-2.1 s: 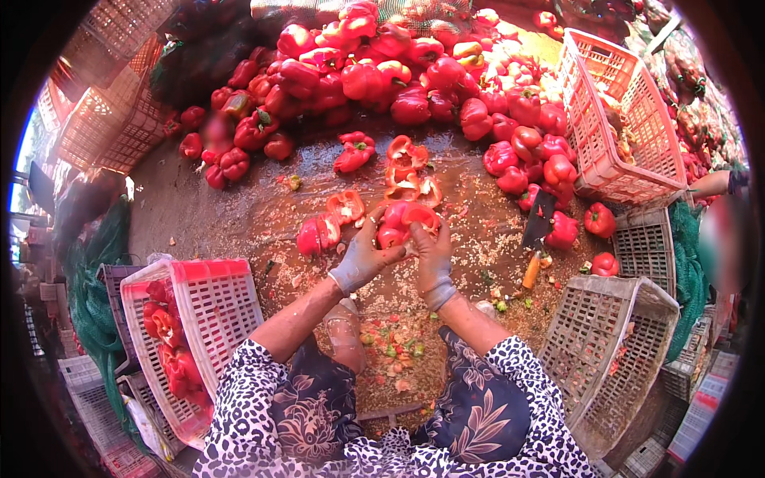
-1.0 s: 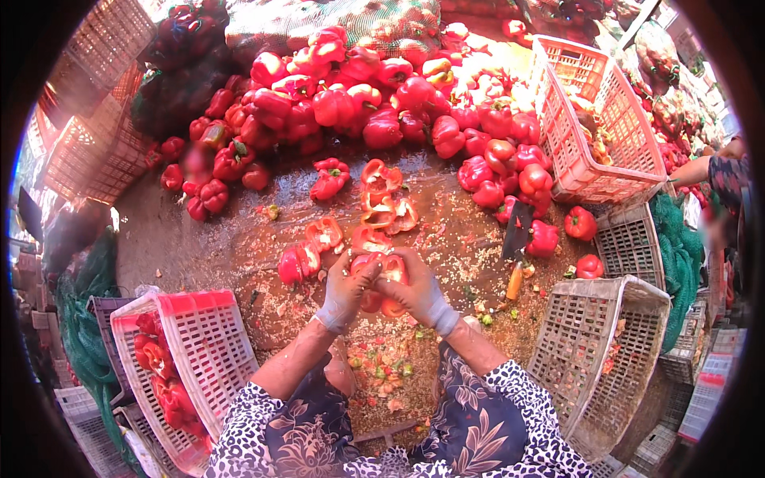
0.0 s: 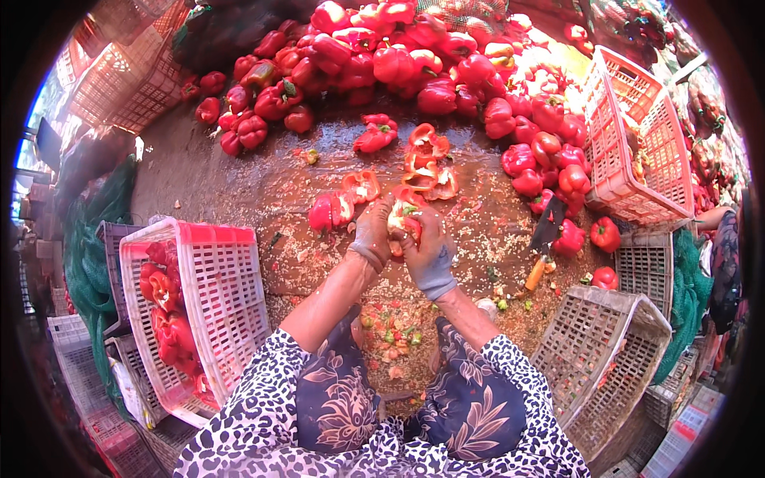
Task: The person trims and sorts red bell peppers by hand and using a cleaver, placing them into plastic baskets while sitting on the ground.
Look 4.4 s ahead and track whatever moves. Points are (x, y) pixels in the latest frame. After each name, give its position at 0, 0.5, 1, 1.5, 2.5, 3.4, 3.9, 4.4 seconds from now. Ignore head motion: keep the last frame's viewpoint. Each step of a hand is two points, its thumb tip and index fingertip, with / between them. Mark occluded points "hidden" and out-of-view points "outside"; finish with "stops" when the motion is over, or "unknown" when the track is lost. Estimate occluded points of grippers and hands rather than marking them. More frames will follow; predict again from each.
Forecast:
red pepper half with stem: (402, 229) (397, 257) (400, 270) (399, 286) (376, 264) hidden hidden hidden
red pepper half: hidden (406, 205) (406, 205) (406, 205) (406, 205) (406, 205) (417, 218) (419, 252)
left hand: (389, 193)/(398, 200) (378, 205)/(389, 208) (394, 225)/(394, 223) (408, 248)/(406, 243) (367, 217)/(371, 213) (353, 211)/(349, 186) (410, 216)/(400, 207) (425, 252)/(422, 228)
right hand: (398, 233)/(414, 212) (407, 250)/(424, 232) (392, 257)/(401, 230) (402, 276)/(407, 252) (461, 243)/(443, 253) (523, 296)/(534, 278) (420, 256)/(435, 237) (420, 258)/(431, 236)

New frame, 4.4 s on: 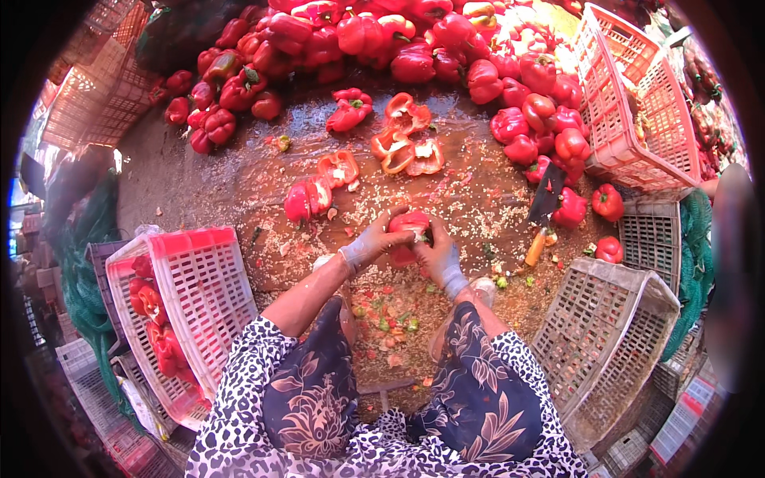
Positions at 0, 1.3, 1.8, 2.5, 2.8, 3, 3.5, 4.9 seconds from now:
red pepper half: (408, 234) (401, 254) (398, 262) (206, 242) hidden hidden hidden hidden
split red pepper: (307, 200) (307, 200) (307, 200) (307, 200) (307, 200) (307, 200) (334, 203) (389, 242)
left hand: (413, 234)/(409, 207) (393, 250)/(395, 226) (406, 254)/(403, 236) (184, 229)/(184, 212) (165, 289)/(137, 263) (280, 234)/(263, 196) (327, 208)/(323, 194) (371, 245)/(374, 238)
right hand: (409, 240)/(420, 215) (407, 251)/(419, 232) (410, 261)/(412, 238) (587, 256)/(599, 245) (653, 334)/(665, 337) (635, 309)/(657, 307) (394, 256)/(392, 251) (394, 259)/(406, 250)

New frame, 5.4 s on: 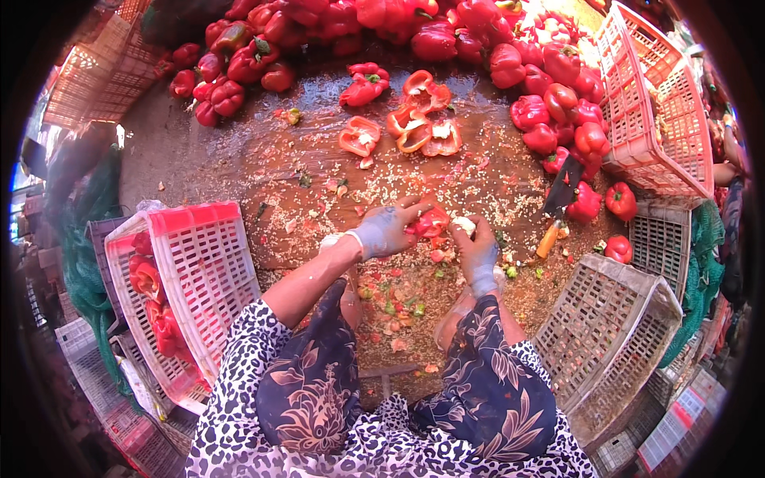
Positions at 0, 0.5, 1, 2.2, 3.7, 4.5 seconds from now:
split red pepper: (428, 223) (389, 206) (171, 281) hidden hidden hidden
red pepper piece: (409, 128) (409, 128) (409, 128) (409, 128) (376, 203) (348, 182)
red pepper piece with pith: (442, 137) (442, 137) (442, 137) (440, 141) (405, 141) (405, 141)
left hand: (416, 236)/(429, 203) (386, 202)/(386, 190) (177, 278)/(176, 277) (360, 143)/(353, 138) (378, 206)/(380, 204) (344, 172)/(357, 163)
right hand: (451, 226)/(464, 221) (487, 222)/(495, 216) (581, 278)/(588, 266) (451, 132)/(462, 110) (445, 136)/(441, 139) (422, 103)/(425, 86)

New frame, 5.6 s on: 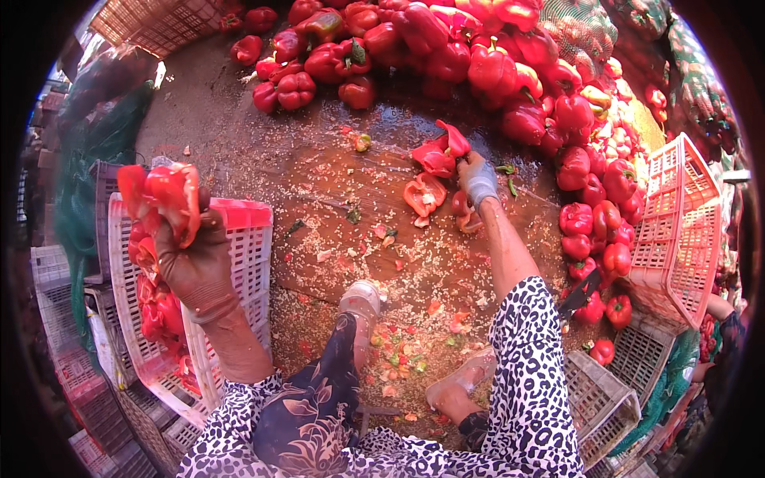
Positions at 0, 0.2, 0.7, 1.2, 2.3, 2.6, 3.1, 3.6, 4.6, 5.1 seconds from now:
cut red pepper with green stem: (440, 151) (442, 156) (400, 244) (386, 288) (410, 267) (403, 255) (392, 276) (384, 263) (410, 243) (410, 243)
left hand: (173, 230)/(182, 185) (159, 274)/(188, 220) (400, 277)/(408, 228) (399, 293)/(410, 261) (383, 256)/(397, 242) (408, 282)/(404, 235) (394, 281)/(396, 266) (386, 293)/(399, 237) (407, 210)/(413, 194) (427, 195)/(427, 167)
right hand: (462, 158)/(466, 159) (458, 168)/(458, 167) (409, 246)/(411, 238) (405, 275)/(406, 265) (452, 271)/(452, 269) (419, 259)/(414, 263) (401, 275)/(396, 280) (396, 270)/(387, 276) (645, 420)/(648, 420) (484, 247)/(497, 212)

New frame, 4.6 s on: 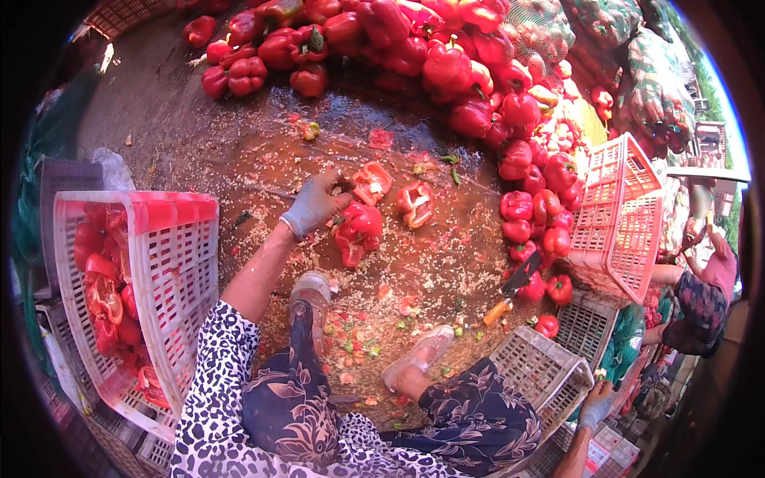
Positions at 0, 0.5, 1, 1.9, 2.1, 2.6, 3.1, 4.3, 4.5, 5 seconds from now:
hollow red pepper half: (372, 182) (376, 178) (363, 204) (75, 381) hidden hidden hidden hidden hidden hidden
red pepper piece with pith: (415, 203) (415, 203) (409, 238) hidden hidden hidden hidden hidden hidden hidden
cleaver with orange handle: (518, 282) (518, 282) (518, 282) (518, 282) (518, 282) (518, 282) (507, 277) (420, 325) stops
round orange-red bell pepper: (546, 325) (546, 325) (546, 325) (546, 325) (546, 325) (546, 325) (546, 325) (542, 323) (538, 325) (527, 298)
left hand: (351, 198)/(356, 183) (367, 183)/(367, 156) (359, 206)/(347, 185) unknown
right hand: (600, 381)/(603, 381) (425, 232)/(437, 198) (406, 234)/(416, 232) (84, 433)/(35, 343) unknown

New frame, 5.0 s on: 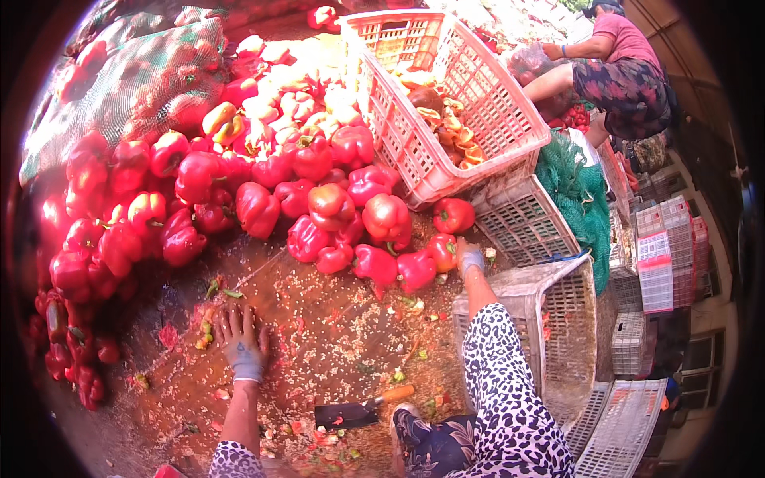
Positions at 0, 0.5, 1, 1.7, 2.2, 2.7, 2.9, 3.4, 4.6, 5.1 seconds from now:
cleaver with orange handle: (356, 412) (356, 412) (356, 412) (356, 412) (356, 412) (356, 412) (356, 412) (350, 411) (315, 403) (320, 378)
round orange-red bell pepper: (443, 252) (444, 252) (435, 290) (231, 458) stops
red bell pepper with green stem: (453, 215) (445, 215) (417, 241) (400, 270) (391, 289) (318, 356) (286, 362) (303, 384) (292, 392) (290, 399)
crimson bell pepper: (416, 270) (416, 270) (416, 270) (238, 310) stops
right hand: (458, 239)/(463, 250) (458, 198)/(460, 200) (428, 257)/(431, 254) (393, 266)/(411, 227) (389, 295)/(407, 255) (340, 352)/(328, 341) (323, 370)/(320, 352) (382, 402)/(374, 391) (352, 415)/(355, 408) (343, 396)/(342, 379)

